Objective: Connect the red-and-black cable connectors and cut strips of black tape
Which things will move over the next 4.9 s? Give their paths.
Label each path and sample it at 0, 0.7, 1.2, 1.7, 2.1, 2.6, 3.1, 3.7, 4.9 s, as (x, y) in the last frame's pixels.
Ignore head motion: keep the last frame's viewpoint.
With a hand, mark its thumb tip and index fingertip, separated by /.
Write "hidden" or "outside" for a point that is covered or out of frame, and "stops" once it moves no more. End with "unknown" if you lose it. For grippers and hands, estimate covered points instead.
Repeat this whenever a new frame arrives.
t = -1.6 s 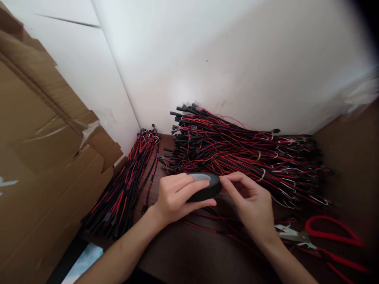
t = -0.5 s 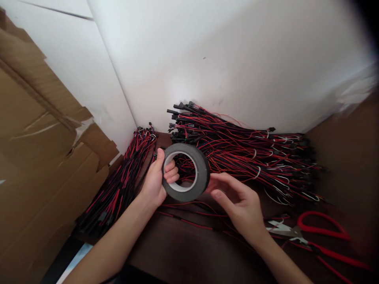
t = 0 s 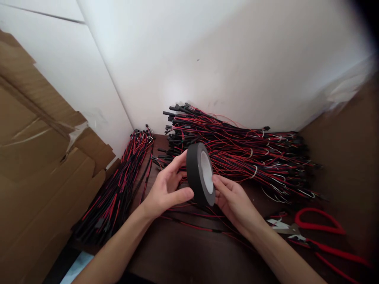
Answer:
roll of black tape: (201, 174) (209, 189) (209, 183) (215, 188) (210, 201) (210, 207) (211, 204) (210, 202) (212, 205)
left hand: (196, 195)/(195, 150) (217, 226)/(198, 167) (209, 202)/(203, 173) (192, 186)/(199, 175) (198, 194)/(203, 179) (198, 190)/(200, 188) (193, 182)/(199, 183) (192, 180)/(198, 182) (195, 186)/(200, 186)
right hand: (211, 176)/(205, 181) (210, 181)/(203, 181) (217, 199)/(208, 194) (245, 185)/(242, 199) (231, 180)/(233, 195) (225, 183)/(223, 192) (223, 180)/(227, 192) stops

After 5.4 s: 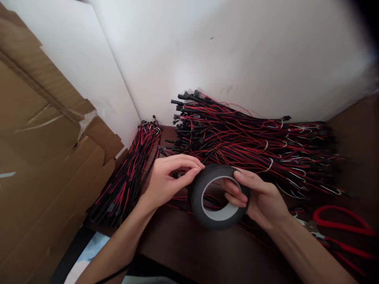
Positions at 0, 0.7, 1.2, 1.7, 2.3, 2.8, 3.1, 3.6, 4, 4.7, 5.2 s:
roll of black tape: (219, 197) (219, 198) (219, 195) (217, 196) (215, 195) (207, 158) (186, 163) (181, 167) (192, 162) (195, 176) (192, 179)
left hand: (200, 170)/(205, 173) (200, 170)/(204, 173) (202, 172)/(203, 176) (200, 169)/(198, 177) (177, 146)/(195, 162) (216, 197)/(213, 184) (200, 176)/(202, 176) (193, 164)/(196, 164) (208, 179)/(209, 174) (222, 196)/(227, 150) (181, 186)/(185, 145)
right hand: (233, 173)/(236, 185) (233, 174)/(236, 186) (234, 172)/(240, 185) (229, 174)/(238, 187) (235, 174)/(240, 188) (233, 168)/(229, 159) (227, 184)/(213, 187) (232, 179)/(227, 183) (265, 169)/(241, 169) (267, 186)/(249, 195) (269, 192)/(254, 197)

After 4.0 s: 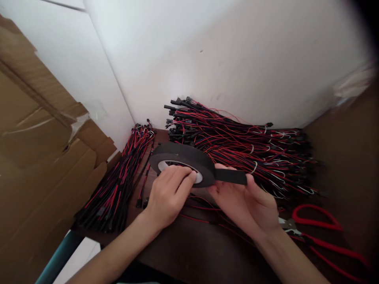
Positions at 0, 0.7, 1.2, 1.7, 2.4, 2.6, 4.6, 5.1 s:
roll of black tape: (182, 165) (184, 178) (181, 181) (176, 192) (163, 198) (160, 200) (160, 212) (159, 210)
left hand: (197, 181)/(198, 177) (206, 196)/(210, 154) (169, 188)/(175, 149) (189, 204)/(198, 183) (177, 203)/(184, 190) (172, 202)/(174, 204) (197, 179)/(201, 188) (196, 178)/(199, 186)
right hand: (246, 172)/(227, 172) (246, 187)/(232, 196) (248, 192)/(237, 197) (232, 177)/(227, 180) (232, 176)/(233, 184) (210, 171)/(220, 178) unknown

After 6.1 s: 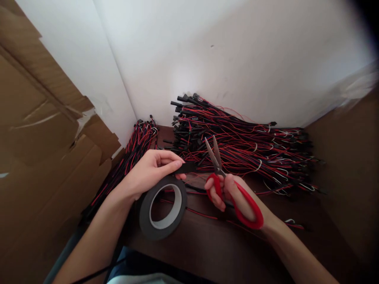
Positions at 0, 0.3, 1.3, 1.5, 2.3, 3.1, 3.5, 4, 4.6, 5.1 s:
roll of black tape: (163, 207) (157, 208) (195, 205) (194, 204) (202, 201) (185, 203) (182, 202) (183, 204) (187, 205) (187, 204)
red-handled scissors: (225, 181) (218, 178) (279, 160) (276, 161) (246, 172) (240, 179) (234, 181) (229, 185) stops
left hand: (189, 163)/(185, 166) (170, 166)/(168, 175) (235, 161)/(237, 166) (234, 167)/(235, 171) (223, 163)/(212, 170) (205, 153)/(206, 155) (202, 151)/(201, 153) (204, 155)/(203, 154) (210, 160)/(200, 144) (211, 161)/(202, 151)
right hand: (224, 172)/(207, 189) (216, 173)/(200, 183) (252, 162)/(254, 169) (263, 164)/(252, 172) (245, 172)/(230, 179) (235, 178)/(229, 188) (234, 185)/(227, 193) (227, 187)/(221, 195) (227, 188)/(220, 196) (228, 188)/(221, 198)

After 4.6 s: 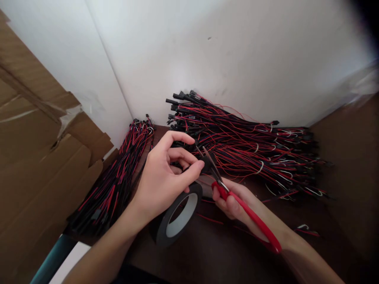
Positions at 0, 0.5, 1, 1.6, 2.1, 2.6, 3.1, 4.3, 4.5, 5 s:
red-handled scissors: (227, 192) (228, 192) (227, 194) (227, 195) (228, 194) (227, 194) (228, 195) (231, 198) (228, 198) (269, 164)
left hand: (205, 163)/(194, 145) (206, 164)/(196, 153) (207, 165)/(199, 158) (208, 166)/(200, 158) (207, 166)/(199, 158) (208, 167)/(200, 159) (208, 167)/(200, 159) (210, 167)/(201, 155) (211, 167)/(202, 156) (211, 166)/(204, 156)
right hand: (223, 195)/(217, 202) (225, 196)/(218, 205) (224, 200)/(218, 208) (225, 200)/(217, 207) (226, 199)/(219, 205) (226, 200)/(218, 206) (226, 201)/(219, 207) (227, 220)/(222, 201) (221, 220)/(219, 201) (268, 174)/(237, 170)

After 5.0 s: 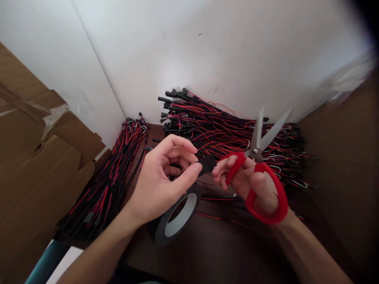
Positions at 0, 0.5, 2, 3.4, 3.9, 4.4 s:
roll of black tape: (175, 215) (168, 216) (163, 218) (171, 211) (171, 210) (176, 207)
red-handled scissors: (257, 161) (262, 148) (313, 161) hidden hidden hidden
cut strip of black tape: (208, 163) (206, 165) (252, 159) hidden hidden hidden
left hand: (202, 165)/(195, 156) (202, 169)/(199, 154) (199, 175)/(191, 183) (202, 163)/(196, 168) (200, 162)/(194, 168) (200, 160)/(194, 166)
right hand: (256, 171)/(229, 167) (211, 164)/(231, 159) (247, 164)/(272, 164) unknown

